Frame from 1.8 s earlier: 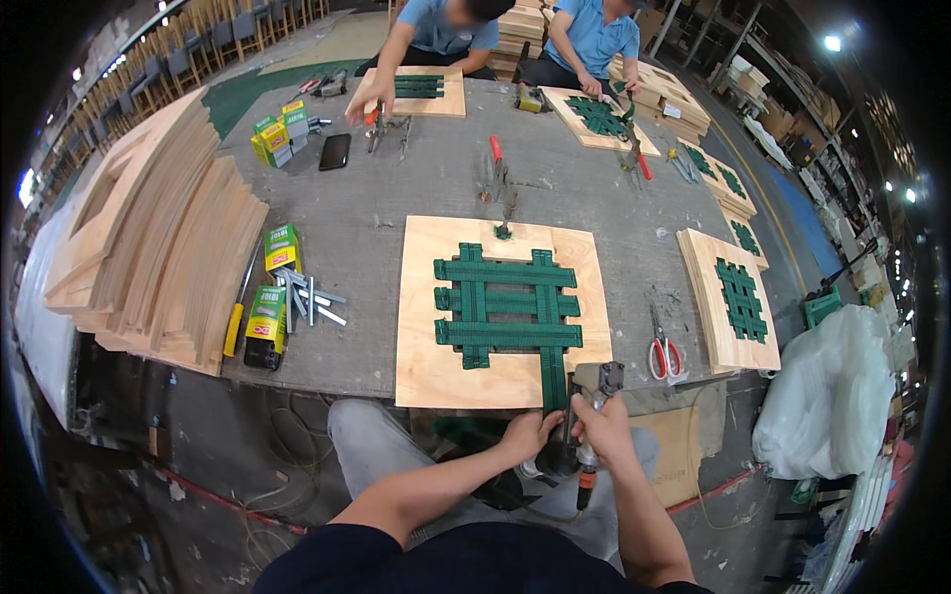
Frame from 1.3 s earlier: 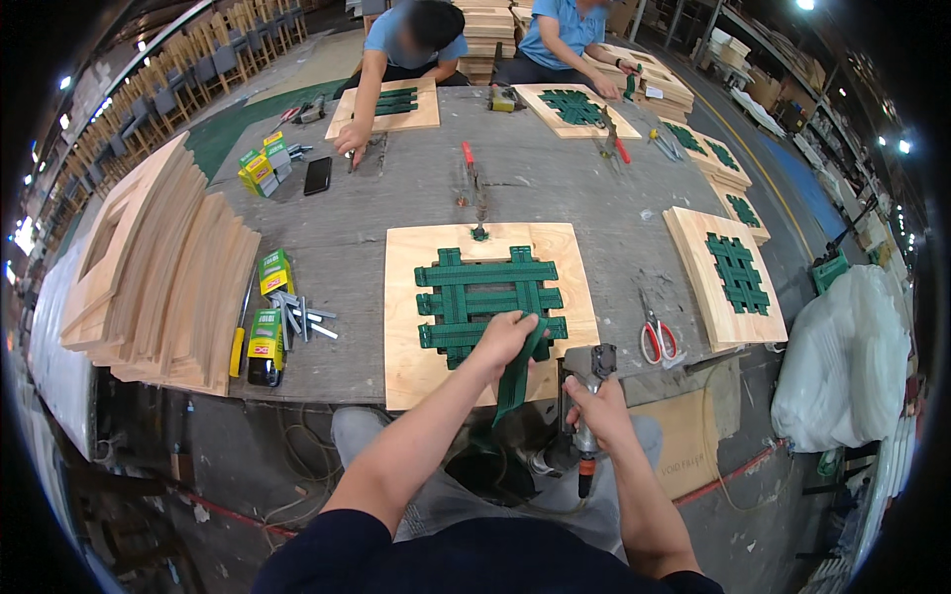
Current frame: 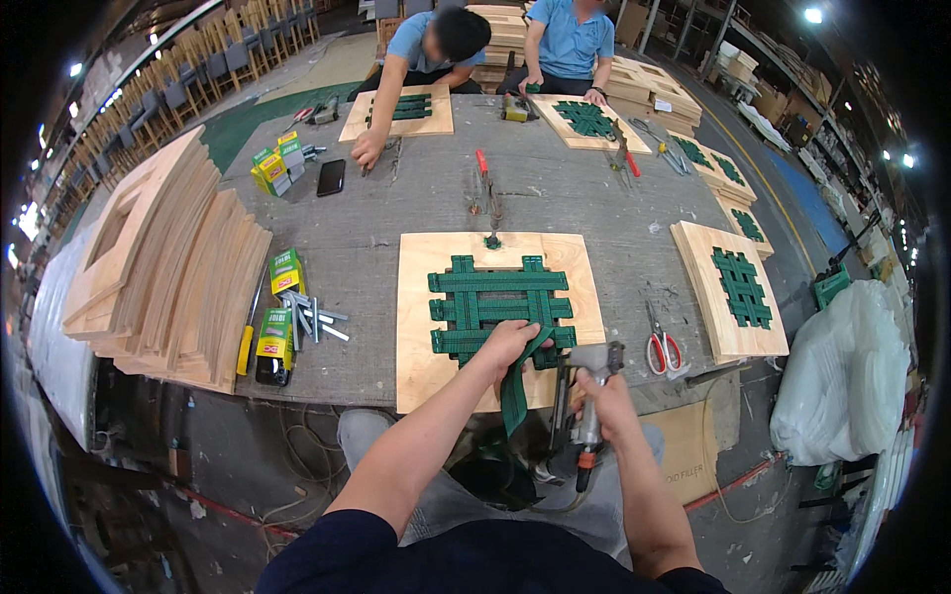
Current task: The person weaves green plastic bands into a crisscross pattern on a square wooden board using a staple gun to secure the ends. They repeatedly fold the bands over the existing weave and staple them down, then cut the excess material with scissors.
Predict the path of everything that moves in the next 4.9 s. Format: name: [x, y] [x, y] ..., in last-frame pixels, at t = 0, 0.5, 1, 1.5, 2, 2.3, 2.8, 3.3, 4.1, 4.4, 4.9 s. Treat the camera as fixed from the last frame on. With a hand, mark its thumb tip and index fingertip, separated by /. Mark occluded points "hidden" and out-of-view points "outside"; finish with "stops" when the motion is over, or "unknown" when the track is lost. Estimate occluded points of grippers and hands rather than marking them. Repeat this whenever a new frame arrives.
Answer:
pneumatic staple gun: [585, 391] [618, 358] stops
red-handled scissors: [660, 342] [660, 342] [649, 335] [648, 386] [584, 372] [581, 372] [577, 368] [576, 377] [655, 345] [656, 344] [661, 352]
long green webbing band: [516, 380] [539, 370] [515, 385] [520, 381] [515, 383] [511, 383] [513, 383] [514, 384] [442, 423] [456, 408] [542, 391]
left hand: [538, 324]/[545, 333] [544, 382]/[535, 370] [527, 352]/[531, 361] [537, 321]/[542, 336] [535, 331]/[540, 342] [532, 329]/[535, 342] [535, 330]/[539, 344] [533, 332]/[538, 345] [427, 397]/[418, 400] [454, 409]/[444, 409] [546, 365]/[552, 367]
right hand: [577, 371]/[578, 375] [596, 330]/[615, 349] [648, 351]/[660, 330] [625, 389]/[638, 357] [581, 391]/[592, 357] [582, 399]/[595, 361] [577, 390]/[590, 353] [571, 394]/[582, 359] [652, 356]/[664, 342] [653, 355]/[665, 341] [530, 431]/[525, 417]

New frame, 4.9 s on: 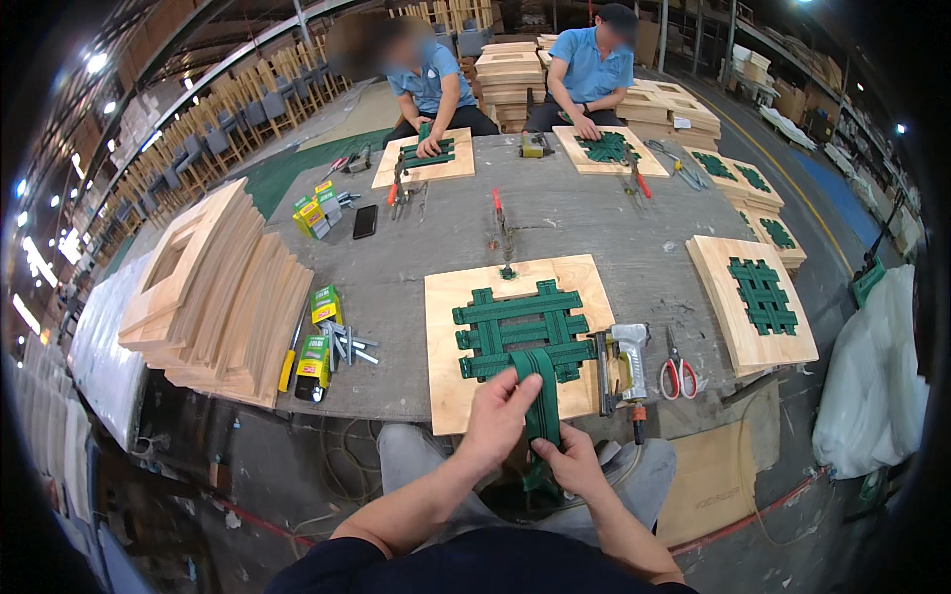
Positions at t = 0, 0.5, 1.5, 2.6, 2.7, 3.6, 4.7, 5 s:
long green webbing band: [541, 405] [545, 397] [529, 408] [533, 385] [538, 384] [530, 382] [533, 381] [541, 379]
left hand: [537, 379]/[545, 381] [524, 333]/[519, 332] [518, 321]/[515, 317] [505, 319]/[508, 303] [512, 317]/[515, 301] [507, 312]/[501, 301] [523, 323]/[511, 298] [531, 316]/[522, 291]
right hand: [533, 444]/[531, 432] [550, 456]/[555, 449] [552, 321]/[532, 335] [533, 342]/[533, 337] [534, 317]/[536, 309] [522, 313]/[522, 308] [519, 291]/[523, 289] [537, 276]/[538, 273]

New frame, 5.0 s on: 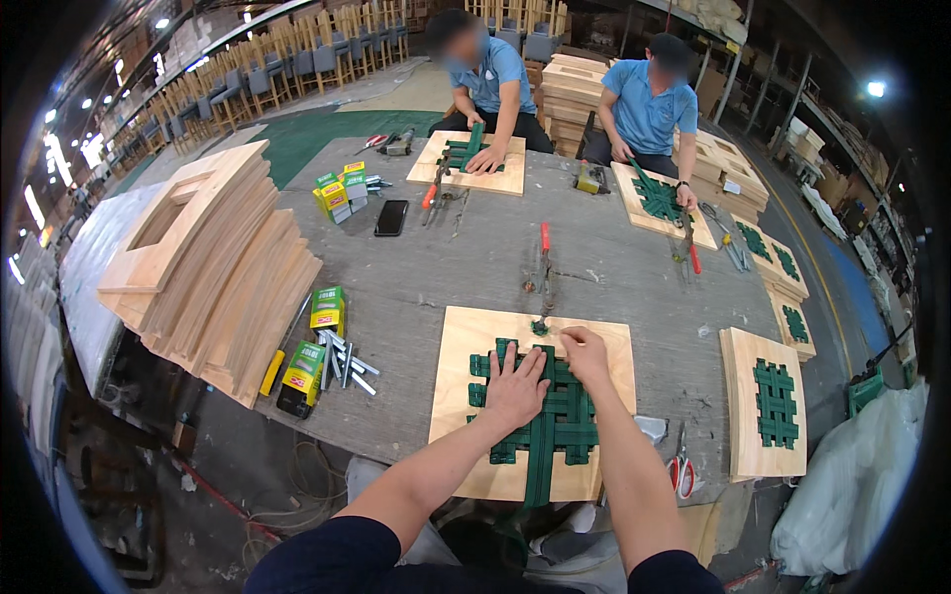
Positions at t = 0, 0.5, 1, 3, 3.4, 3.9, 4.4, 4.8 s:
pneumatic staple gun: [649, 434] [629, 454] [636, 454] [545, 370] [545, 370] [558, 374] [600, 379] [590, 379]
long green webbing band: [541, 445] [535, 453] [532, 453] [530, 456] [530, 456] [531, 456] [535, 466] [535, 466]
left hand: [547, 380]/[543, 350] [538, 376]/[534, 347] [536, 374]/[531, 346] [534, 374]/[531, 361] [533, 371]/[529, 364] [532, 373]/[527, 366] [525, 429]/[533, 423] [507, 521]/[495, 486]
right hand: [562, 336]/[563, 331] [633, 449]/[638, 447] [637, 441]/[644, 434] [538, 342]/[543, 349] [534, 346]/[540, 350] [546, 348]/[553, 353] [597, 355]/[609, 362] [593, 359]/[611, 358]

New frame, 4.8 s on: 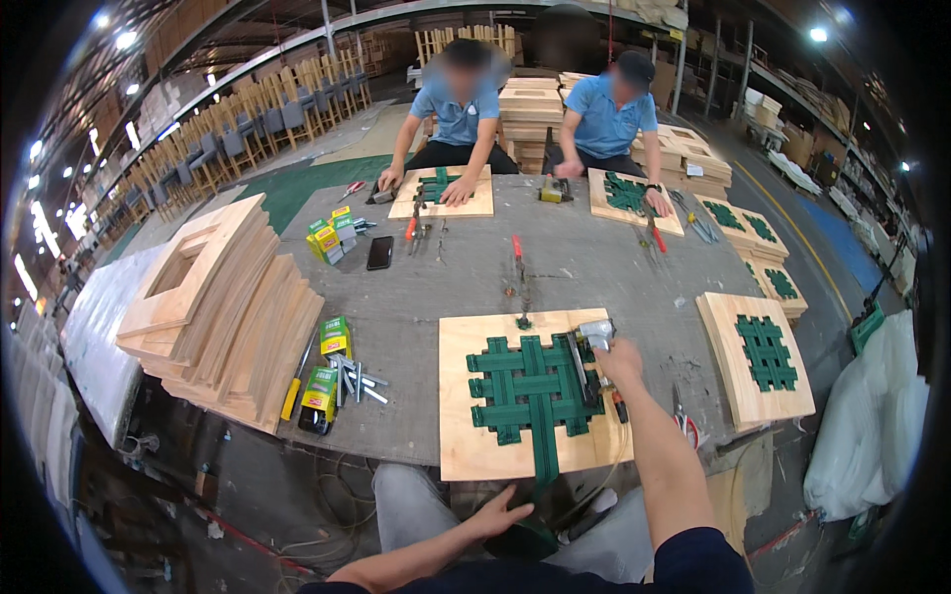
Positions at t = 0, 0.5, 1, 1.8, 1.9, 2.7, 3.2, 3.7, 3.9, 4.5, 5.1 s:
pneumatic staple gun: [593, 361] [605, 366] [605, 366] [605, 366] [605, 366] [605, 366] [605, 366] [605, 366] [605, 366] [605, 366] [613, 360]
long green webbing band: [544, 440] [554, 475] [545, 471] [558, 479] [560, 482] [563, 489] [561, 488] [554, 465] [552, 459] [556, 449] [554, 450]
left hand: [535, 501]/[521, 473] [565, 489]/[571, 508] [547, 543]/[520, 552] [540, 474]/[568, 440] [542, 473]/[570, 443] [534, 470]/[568, 450] [536, 471]/[570, 453] [535, 515]/[535, 498] [555, 487]/[547, 484] [566, 477]/[557, 486] [572, 475]/[571, 467]
right hand: [594, 345]/[611, 343] [580, 443]/[567, 456] [541, 462]/[529, 473] [554, 473]/[544, 486] [555, 475]/[546, 488] [557, 490]/[544, 502] [556, 494]/[548, 507] [552, 487]/[549, 499] [553, 485]/[549, 487] [556, 485]/[551, 489] [625, 358]/[635, 353]

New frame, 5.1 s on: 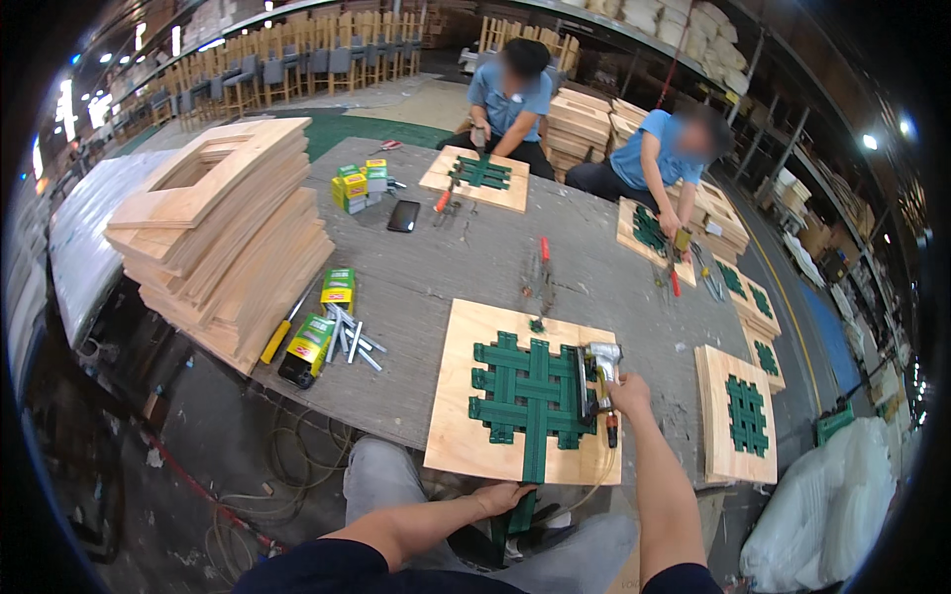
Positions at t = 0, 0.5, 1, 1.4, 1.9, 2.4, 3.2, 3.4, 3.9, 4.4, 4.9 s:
pneumatic staple gun: [600, 380] [619, 386] [560, 470] [555, 472] [546, 476] [541, 481] [572, 500] [572, 488] [558, 474] [550, 473] [556, 480]
long green webbing band: [533, 457] [531, 461] [535, 464] [535, 463] [535, 461] [530, 461] [503, 465] [502, 465] [504, 466] [506, 466] [498, 462]
left hand: [538, 485]/[534, 477] [532, 488]/[527, 476] [533, 490]/[534, 479] [536, 487]/[536, 474] [534, 485]/[532, 476] [529, 487]/[528, 478] [530, 415]/[531, 430] [538, 405]/[540, 420] [537, 406]/[541, 420] [537, 405]/[541, 419] [524, 401]/[528, 416]
right hand: [609, 381]/[619, 379] [613, 379]/[622, 371] [551, 460]/[554, 463] [546, 467]/[551, 467] [538, 469]/[542, 472] [530, 471]/[537, 471] [561, 475]/[565, 477] [557, 467]/[560, 467] [539, 457]/[545, 459] [533, 456]/[538, 458] [541, 453]/[544, 454]

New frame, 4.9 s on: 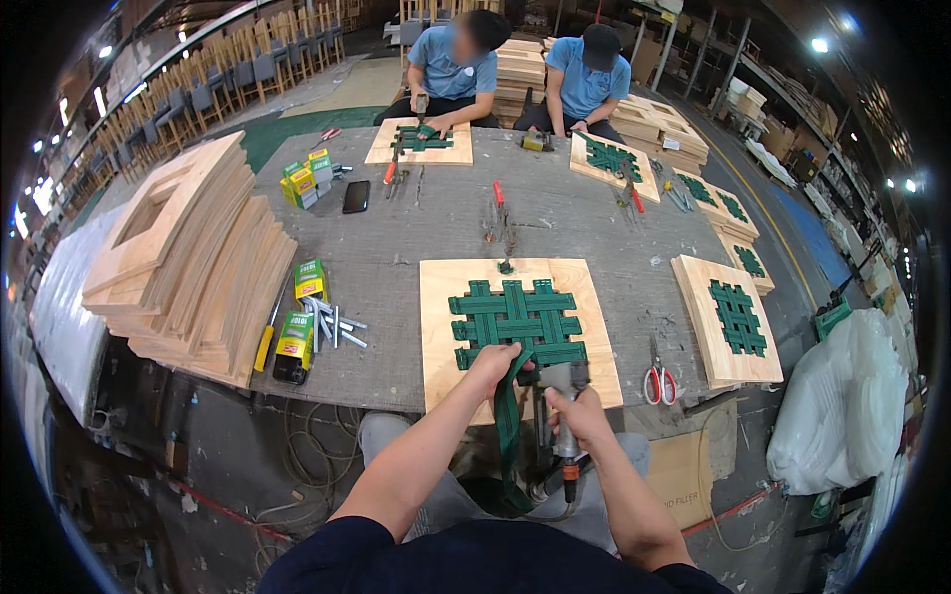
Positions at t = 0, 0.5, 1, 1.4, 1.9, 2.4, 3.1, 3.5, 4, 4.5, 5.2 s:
pneumatic staple gun: [562, 411] [632, 365] [623, 356] [623, 356] [623, 356] [623, 356] [623, 356] [623, 356] [625, 359] [643, 351] [641, 355]
red-handled scissors: [657, 376] [657, 376] [653, 372] [659, 369] [597, 394] [584, 391] [604, 373] [664, 365] [677, 379] stops
long green webbing band: [508, 407] [543, 392] [520, 400] [494, 426] [508, 413] [502, 417] [483, 422] [491, 473] [483, 459] [465, 461] [467, 470]
left hand: [520, 342]/[528, 357] [550, 396]/[542, 391] [531, 400]/[517, 397] [512, 377]/[515, 386] [524, 343]/[525, 356] [516, 351]/[517, 364] [495, 381]/[497, 392] [471, 421]/[485, 430] [465, 404]/[479, 421] [438, 392]/[449, 410] [460, 403]/[465, 415]
right hand: [546, 389]/[550, 390] [620, 332]/[625, 341] [646, 379]/[660, 371] [656, 380]/[663, 355] [589, 403]/[595, 379] [573, 402]/[576, 377] [583, 388]/[591, 362] [655, 364]/[662, 360] [619, 354]/[633, 349] [641, 348]/[656, 344] [590, 411]/[600, 401]

